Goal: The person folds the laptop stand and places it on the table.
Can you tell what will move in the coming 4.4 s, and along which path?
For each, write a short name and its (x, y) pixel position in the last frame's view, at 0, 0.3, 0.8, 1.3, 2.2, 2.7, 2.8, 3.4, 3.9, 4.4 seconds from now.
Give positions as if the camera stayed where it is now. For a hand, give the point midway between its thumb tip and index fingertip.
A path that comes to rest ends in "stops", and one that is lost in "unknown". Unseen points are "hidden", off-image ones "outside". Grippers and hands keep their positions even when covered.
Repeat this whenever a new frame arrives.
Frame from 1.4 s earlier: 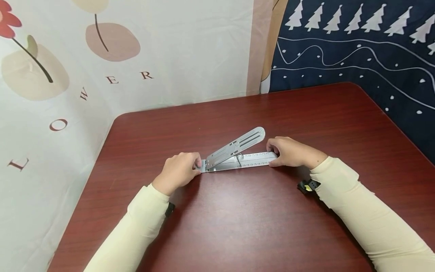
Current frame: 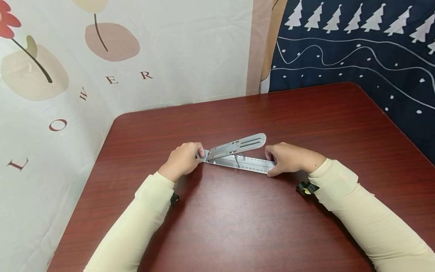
silver folding laptop stand: (236, 156) (236, 156) (237, 156) (239, 160) (242, 163) (243, 165) stops
left hand: (195, 159) (196, 155) (199, 152) (202, 149) (211, 143) (218, 140) (220, 139) (225, 138) (227, 139) (221, 151)
right hand: (264, 169) (264, 171) (263, 176) (261, 184) (255, 187) (254, 191) (254, 192) (250, 194) (251, 194) (252, 167)

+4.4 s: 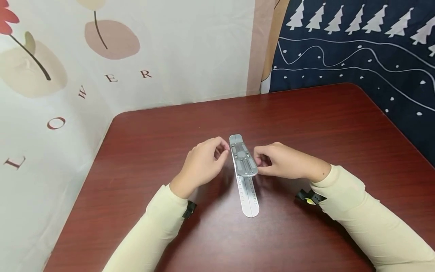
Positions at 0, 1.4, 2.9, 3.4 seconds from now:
left hand: (222, 151) (228, 158) (232, 177) (232, 181)
right hand: (253, 168) (243, 155) (244, 176) (247, 180)

